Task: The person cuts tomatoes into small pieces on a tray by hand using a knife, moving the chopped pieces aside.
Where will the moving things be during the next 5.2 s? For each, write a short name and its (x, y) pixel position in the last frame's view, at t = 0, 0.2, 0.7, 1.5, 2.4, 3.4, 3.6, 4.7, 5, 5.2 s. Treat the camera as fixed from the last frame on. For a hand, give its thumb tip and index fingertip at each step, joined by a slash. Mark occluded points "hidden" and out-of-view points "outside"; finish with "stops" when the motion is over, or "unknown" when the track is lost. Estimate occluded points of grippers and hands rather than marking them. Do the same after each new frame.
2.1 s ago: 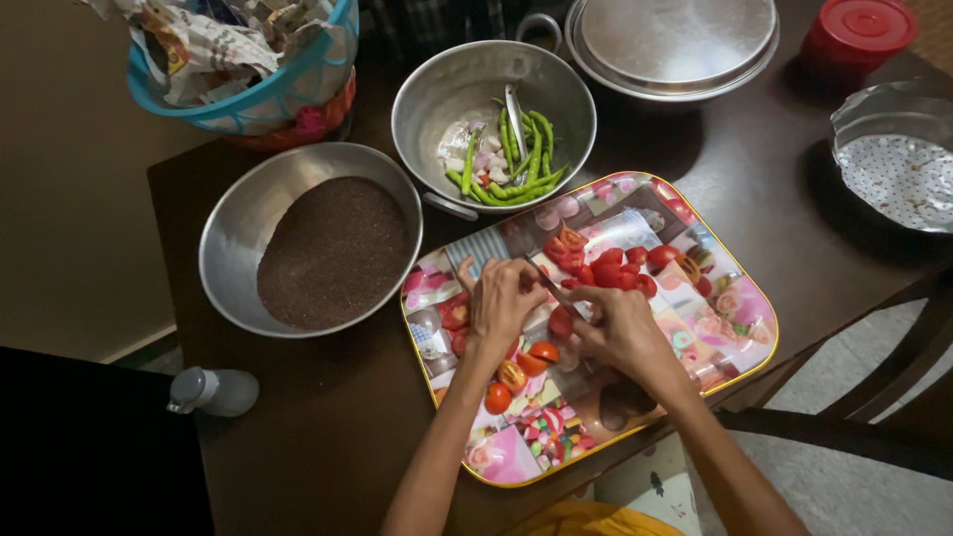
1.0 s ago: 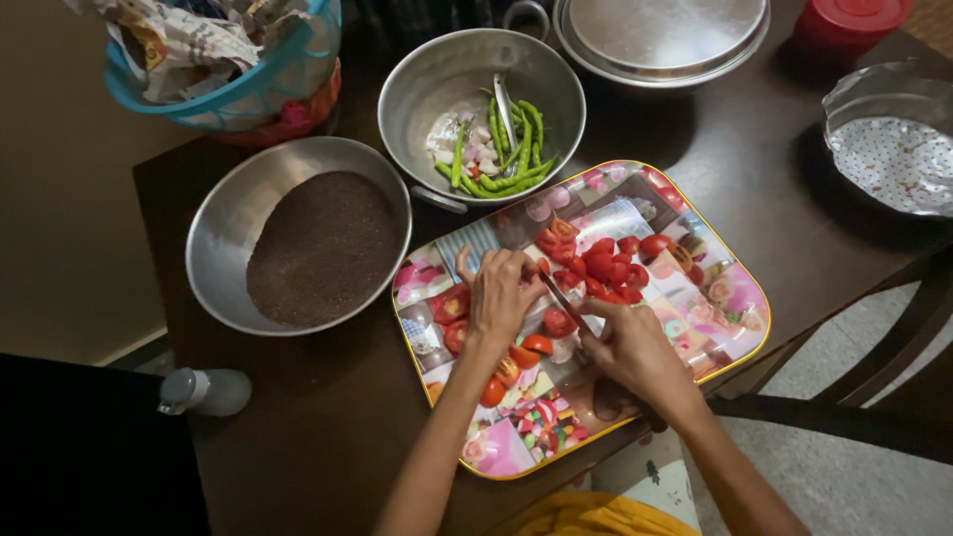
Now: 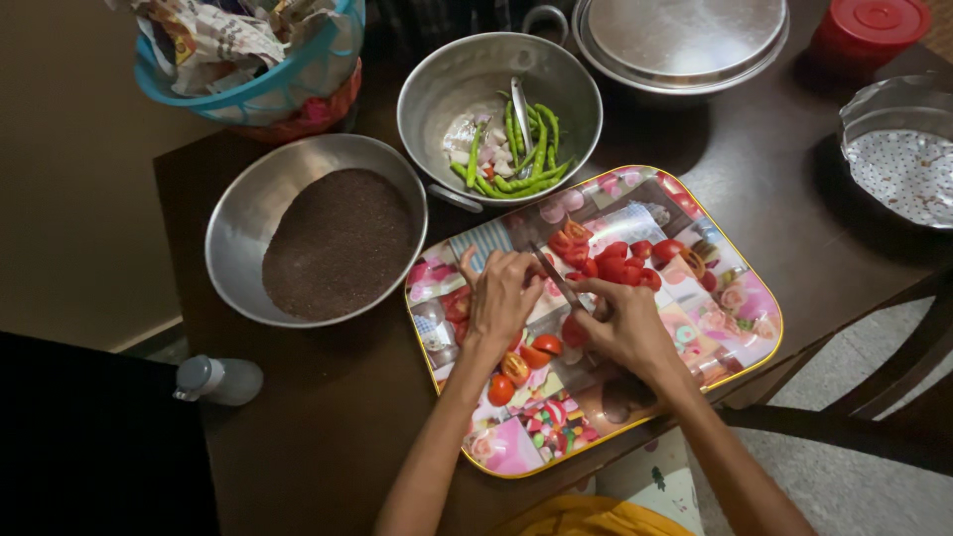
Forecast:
dark-handled kitchen knife: (579, 310) (578, 311) (586, 317) (625, 318) (593, 330) (585, 338) (583, 334) (585, 346) stops
small red tomato piece: (533, 274) (535, 274) (540, 266) (555, 281) hidden hidden hidden hidden hidden hidden
red tomato half: (573, 332) (573, 332) (573, 332) (572, 325) (550, 297) (548, 298) (549, 294) (550, 298) (551, 295) (550, 289)
left hand: (541, 278)/(541, 274) (539, 278)/(537, 275) (536, 271)/(530, 266) (575, 331)/(556, 309) (548, 301)/(539, 290) (549, 301)/(538, 296) (555, 301)/(543, 301) (551, 306)/(546, 302) (552, 306)/(546, 303) (544, 293)/(540, 295)
right hand: (578, 310)/(573, 284) (577, 311)/(571, 286) (588, 322)/(579, 294) (604, 319)/(599, 289) (595, 335)/(588, 302) (581, 339)/(581, 306) (582, 338)/(578, 304) (579, 342)/(576, 320) stops

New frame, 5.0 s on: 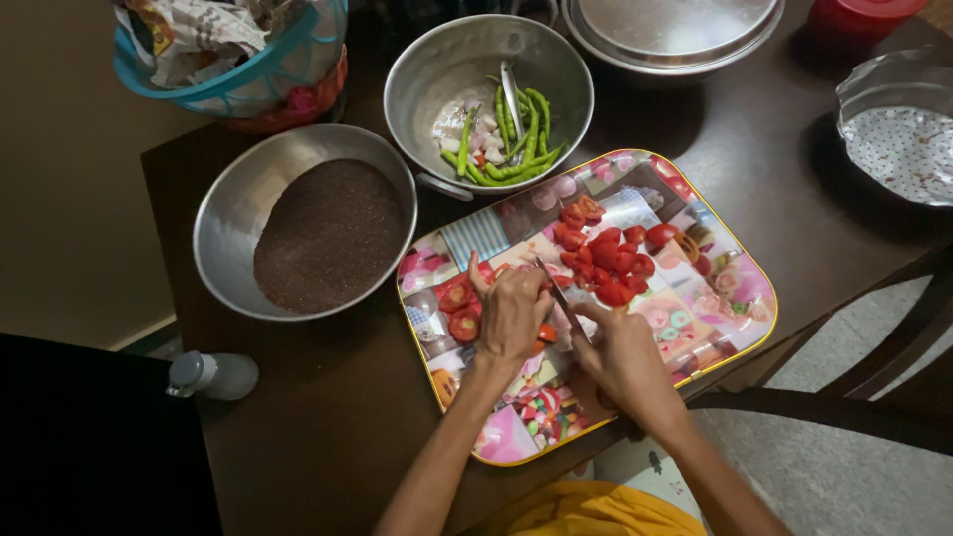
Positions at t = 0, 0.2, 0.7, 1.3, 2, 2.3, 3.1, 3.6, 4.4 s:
dark-handled kitchen knife: (582, 335) (581, 336) (603, 327) (586, 331) (582, 325) (576, 333) (564, 316) (565, 322) (564, 327)
red tomato slice: hidden hidden (473, 275) (502, 274) (533, 271) (526, 273) (533, 277) (530, 279) (523, 284)
left hand: (550, 295)/(544, 292) (542, 282)/(537, 284) (525, 264)/(531, 249) (511, 278)/(496, 269) (532, 273)/(533, 263) (527, 276)/(527, 264) (533, 283)/(526, 274) stops
right hand: (575, 333)/(573, 307) (574, 332)/(569, 308) (598, 323)/(593, 292) (580, 327)/(575, 297) (580, 327)/(572, 292) (572, 333)/(565, 300) (562, 316)/(558, 289) (565, 322)/(562, 295) (556, 325)/(554, 300)

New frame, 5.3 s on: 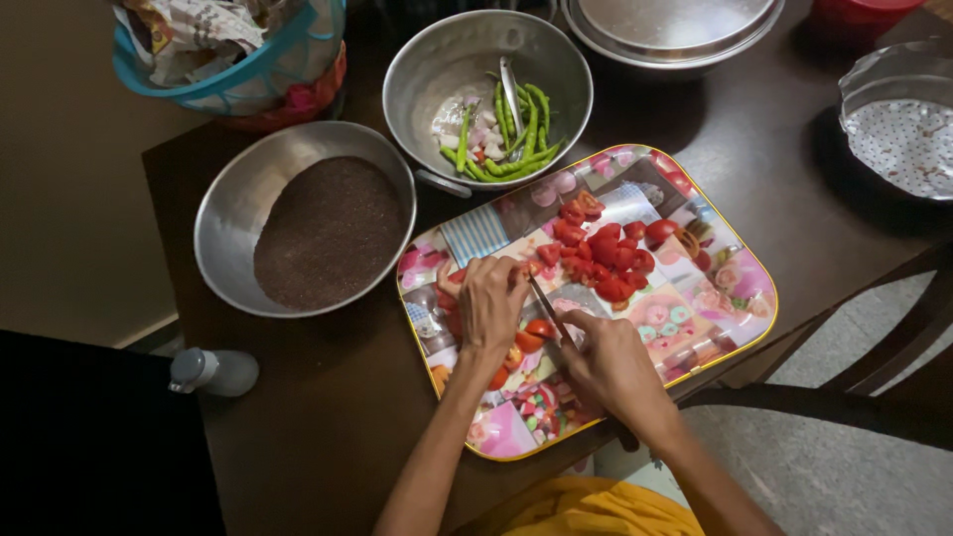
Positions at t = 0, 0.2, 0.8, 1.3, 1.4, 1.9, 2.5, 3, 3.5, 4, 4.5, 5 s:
dark-handled kitchen knife: (572, 345) (570, 344) (564, 327) (560, 316) (561, 318) (564, 322) (579, 320) (563, 335) (582, 317) (572, 318) (565, 309) (569, 318)
round red tomato slice: (447, 295) (461, 290) (513, 272) (510, 273) (511, 276) (509, 276) hidden hidden hidden hidden hidden hidden
round red tomato slice: hidden hidden hidden hidden hidden hidden hidden (462, 293) (497, 293) (534, 283) stops
left hand: (523, 278)/(518, 275) (514, 266)/(508, 265) (513, 278)/(513, 277) (510, 289)/(508, 284) (510, 284)/(508, 279) (511, 284)/(506, 281) (514, 277)/(514, 266) (457, 282)/(457, 259) (503, 296)/(500, 275) (540, 293)/(534, 275) (540, 289)/(539, 281) (536, 286)/(537, 283)
right hand: (561, 342)/(560, 317) (565, 345)/(562, 321) (560, 329)/(554, 302) (557, 321)/(548, 291) (555, 322)/(546, 290) (554, 327)/(551, 300) (567, 315)/(569, 287) (561, 338)/(550, 309) (578, 320)/(576, 291) (568, 317)/(564, 291) (563, 310)/(560, 276) (567, 327)/(562, 295)

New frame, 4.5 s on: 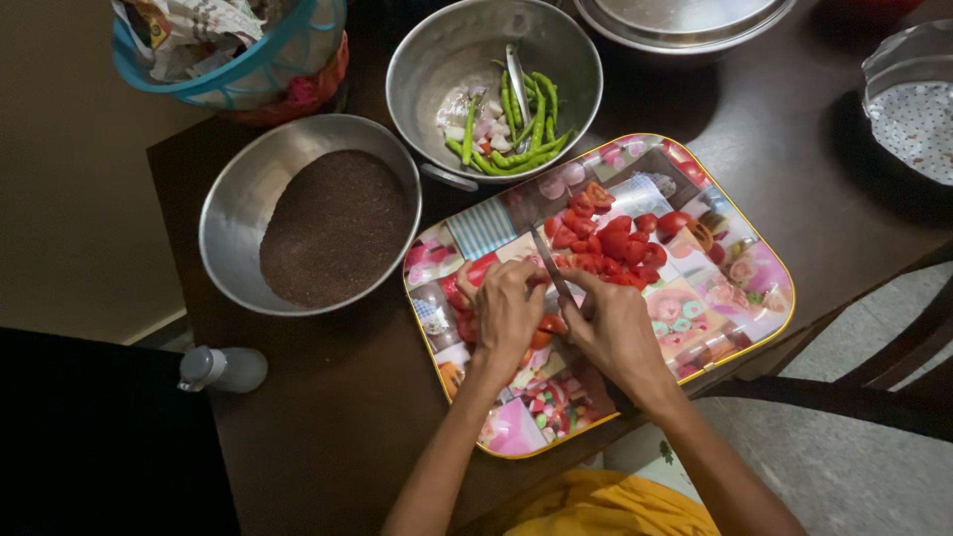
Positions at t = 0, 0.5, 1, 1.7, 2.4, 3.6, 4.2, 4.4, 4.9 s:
dark-handled kitchen knife: (569, 304) (573, 313) (567, 309) (575, 328) (581, 330) (576, 323) (572, 326) (573, 327) (569, 319)
red tomato wedge: hidden hidden hidden hidden (498, 304) (523, 274) (525, 271) (527, 271) (532, 276)
left hand: (543, 283)/(542, 275) (539, 280)/(540, 276) (533, 275)/(538, 266) (533, 277)/(528, 264) (517, 296)/(508, 277) (526, 290)/(516, 270) (525, 274)/(521, 269) (531, 274)/(524, 276) (529, 274)/(528, 266)
right hand: (567, 304)/(563, 270) (571, 322)/(565, 289) (559, 308)/(555, 279) (573, 333)/(569, 304) (585, 340)/(575, 309) (576, 332)/(569, 299) stops

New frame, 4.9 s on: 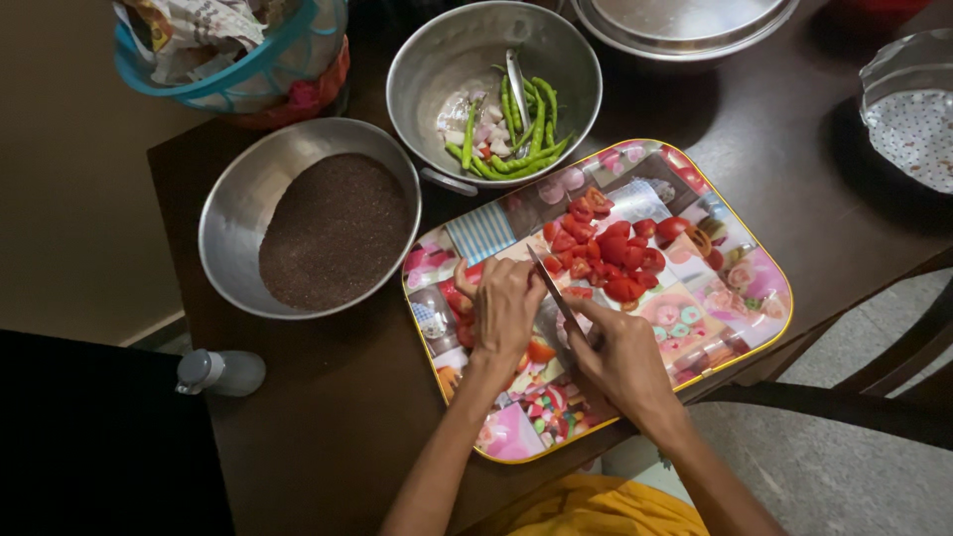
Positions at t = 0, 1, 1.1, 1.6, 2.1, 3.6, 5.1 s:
dark-handled kitchen knife: (572, 320) (580, 326) (579, 323) (577, 328) (569, 317) (568, 315) (581, 340)
right hand: (572, 332)/(567, 298) (576, 332)/(573, 304) (579, 333)/(575, 303) (578, 336)/(573, 308) (564, 318)/(563, 293) (566, 321)/(562, 293) (576, 346)/(573, 320)

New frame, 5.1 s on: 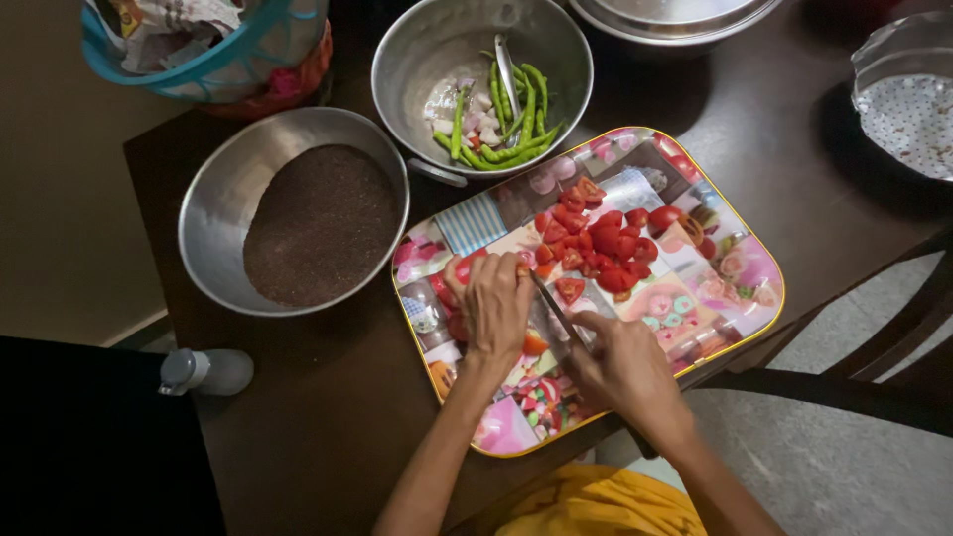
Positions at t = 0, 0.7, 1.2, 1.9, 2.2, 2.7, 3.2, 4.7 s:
dark-handled kitchen knife: (578, 339) (568, 332) (559, 337) (565, 317) (551, 319) (545, 315) (549, 322) (543, 332)
red tomato wedge: (524, 270) (508, 286) hidden hidden hidden hidden hidden hidden
orange-red tomato wedge: hidden (480, 300) (482, 301) (514, 278) (515, 280) (516, 283) (512, 281) hidden
left hand: (522, 270)/(520, 264) (490, 297)/(478, 263) (488, 313)/(479, 290) (512, 287)/(506, 278) (519, 281)/(513, 270) (520, 287)/(513, 284) (518, 281)/(513, 280) (461, 319)/(463, 289)
right hand: (573, 346)/(570, 319) (572, 345)/(563, 309) (559, 339)/(550, 307) (564, 328)/(561, 295) (551, 330)/(546, 291) (545, 323)/(539, 291) (549, 334)/(545, 305) (548, 352)/(539, 317)

